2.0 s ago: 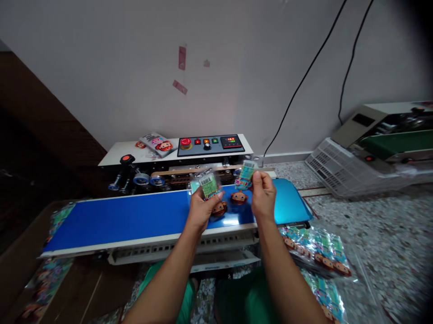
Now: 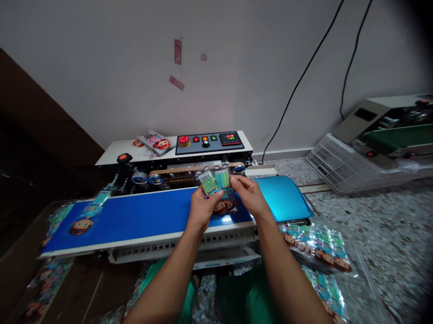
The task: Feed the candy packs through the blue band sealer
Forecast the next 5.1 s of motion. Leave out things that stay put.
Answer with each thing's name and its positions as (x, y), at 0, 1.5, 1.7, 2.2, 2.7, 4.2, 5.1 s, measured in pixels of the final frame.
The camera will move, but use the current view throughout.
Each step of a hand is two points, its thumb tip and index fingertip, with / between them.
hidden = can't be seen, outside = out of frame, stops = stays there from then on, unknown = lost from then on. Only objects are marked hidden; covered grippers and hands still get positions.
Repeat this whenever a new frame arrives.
green candy pack with cartoon face: (224, 190) (168, 202) (168, 202) (168, 202) hidden hidden hidden
green candy pack with cartoon face: (210, 189) (256, 186) (243, 190) (214, 228) (214, 228) hidden hidden
left hand: (225, 192)/(220, 183) (223, 189)/(223, 178) (227, 192)/(229, 182) (305, 277)/(303, 257) outside/(340, 322) outside/(344, 317) outside/(348, 318)
right hand: (234, 178)/(228, 177) (267, 176)/(265, 181) (255, 177)/(254, 182) (374, 231)/(361, 222) (330, 288)/(341, 295) (294, 277)/(295, 277) (286, 270)/(285, 271)

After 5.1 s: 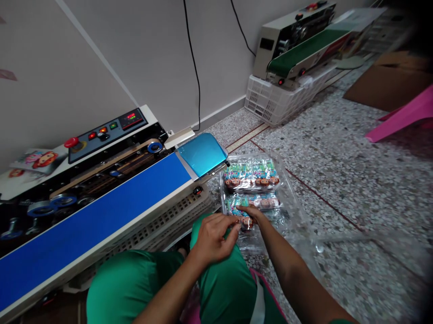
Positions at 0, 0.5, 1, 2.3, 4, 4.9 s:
large bunch of candy packs: (242, 214) (249, 218) (260, 222) hidden hidden hidden
left hand: (237, 230)/(241, 222) (235, 229)/(238, 223) (235, 209)/(229, 201) outside outside/(146, 308) (126, 213)/(123, 194)

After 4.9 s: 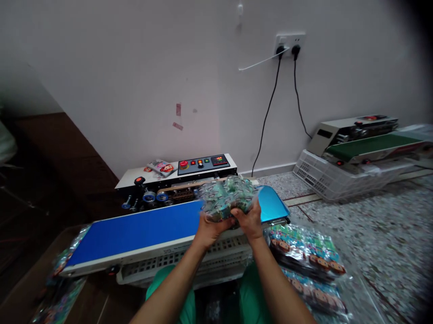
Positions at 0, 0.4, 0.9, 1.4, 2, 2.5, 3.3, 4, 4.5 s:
large bunch of candy packs: (228, 198) (216, 191) (218, 193) (209, 195) (213, 197) (213, 194) (200, 191) (197, 191) (195, 191)
left hand: (236, 221)/(230, 207) (221, 203)/(217, 198) (218, 202)/(211, 195) (216, 205)/(211, 199) (223, 210)/(219, 203) (221, 208)/(216, 199) (210, 202)/(203, 192) (207, 202)/(201, 192) (205, 202)/(202, 196)
right hand: (229, 208)/(241, 189) (223, 199)/(232, 186) (235, 193)/(238, 187) (242, 190)/(245, 188) (233, 194)/(229, 191) (231, 194)/(232, 188) unknown

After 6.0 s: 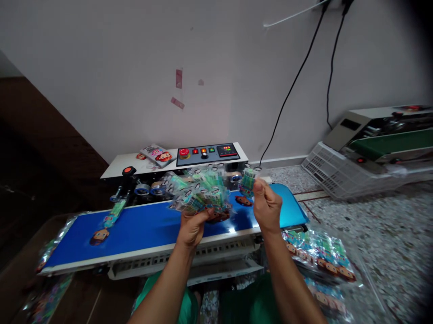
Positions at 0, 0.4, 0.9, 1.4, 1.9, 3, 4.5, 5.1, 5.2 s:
green candy pack with cartoon face: (246, 186) (254, 192) (252, 196) (214, 203) (155, 215) hidden hidden hidden hidden
green candy pack with cartoon face: hidden hidden hidden hidden hidden hidden (235, 198) (172, 212) (172, 212)
left hand: (213, 209)/(207, 195) (212, 209)/(205, 193) (215, 211)/(210, 195) (219, 209)/(209, 191) (212, 208)/(205, 197) (216, 205)/(204, 189) (217, 206)/(206, 189) (222, 209)/(212, 191) (222, 209)/(212, 191)
right hand: (258, 186)/(250, 190) (262, 183)/(255, 184) (254, 183)/(254, 190) (232, 190)/(227, 185) (259, 183)/(255, 179) (235, 192)/(233, 191) (242, 184)/(241, 181) (236, 189)/(231, 187) (237, 189)/(232, 187)

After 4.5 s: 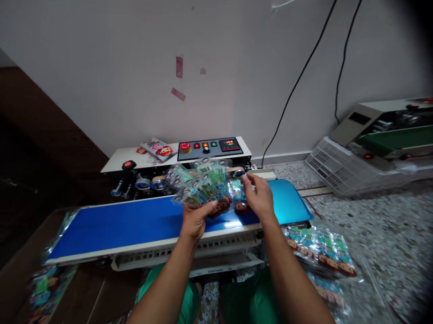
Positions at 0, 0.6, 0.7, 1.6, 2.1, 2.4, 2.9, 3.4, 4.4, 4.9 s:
large bunch of candy packs: (202, 186) (207, 187) (207, 187) (195, 185) (203, 186) (206, 186) (202, 186) (199, 186) (190, 186) (190, 186)
green candy pack with cartoon face: (237, 193) (170, 208) (170, 208) hidden hidden hidden hidden hidden hidden hidden
green candy pack with cartoon face: hidden hidden hidden (256, 190) (220, 197) (193, 202) (135, 212) (135, 212) hidden hidden
green candy pack with cartoon face: hidden hidden hidden hidden hidden hidden (252, 180) (249, 181) (240, 189) (257, 190)
left hand: (218, 201)/(206, 184) (223, 204)/(213, 185) (223, 204)/(213, 185) (212, 199)/(204, 181) (220, 202)/(210, 183) (222, 203)/(212, 184) (219, 201)/(210, 184) (216, 201)/(206, 182) (207, 199)/(198, 182) (207, 199)/(200, 181)
right hand: (244, 179)/(243, 176) (238, 184)/(232, 182) (239, 183)/(233, 182) (265, 182)/(262, 186) (234, 183)/(223, 180) (237, 184)/(230, 183) (265, 182)/(258, 180) (264, 180)/(256, 177) (251, 178)/(246, 181) (267, 180)/(261, 182)

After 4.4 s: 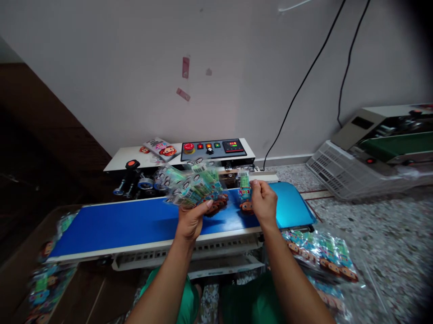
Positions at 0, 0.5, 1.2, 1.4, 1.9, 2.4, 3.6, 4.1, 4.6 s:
large bunch of candy packs: (196, 187) (195, 188) (200, 188) (207, 189) (217, 191) (207, 189) (214, 191) (206, 189) (208, 191)
green candy pack with cartoon face: (245, 192) (261, 193) (233, 204) (233, 204) (233, 204) (233, 204) hidden hidden hidden
green candy pack with cartoon face: hidden hidden hidden hidden hidden (249, 181) hidden (152, 211) (152, 211)
green candy pack with cartoon face: hidden hidden hidden hidden hidden hidden (236, 190) (267, 190) (243, 196)
left hand: (212, 201)/(203, 183) (213, 201)/(205, 183) (217, 203)/(209, 185) (224, 206)/(216, 187) (233, 213)/(227, 199) (224, 204)/(214, 184) (233, 208)/(223, 188) (224, 204)/(212, 185) (229, 205)/(221, 192)
right hand: (256, 181)/(251, 184) (271, 183)/(265, 185) (247, 184)/(237, 179) (234, 190)/(225, 184) (236, 190)/(237, 190) (252, 182)/(250, 182) (247, 187)/(241, 183) (276, 181)/(271, 183) (251, 183)/(249, 182)

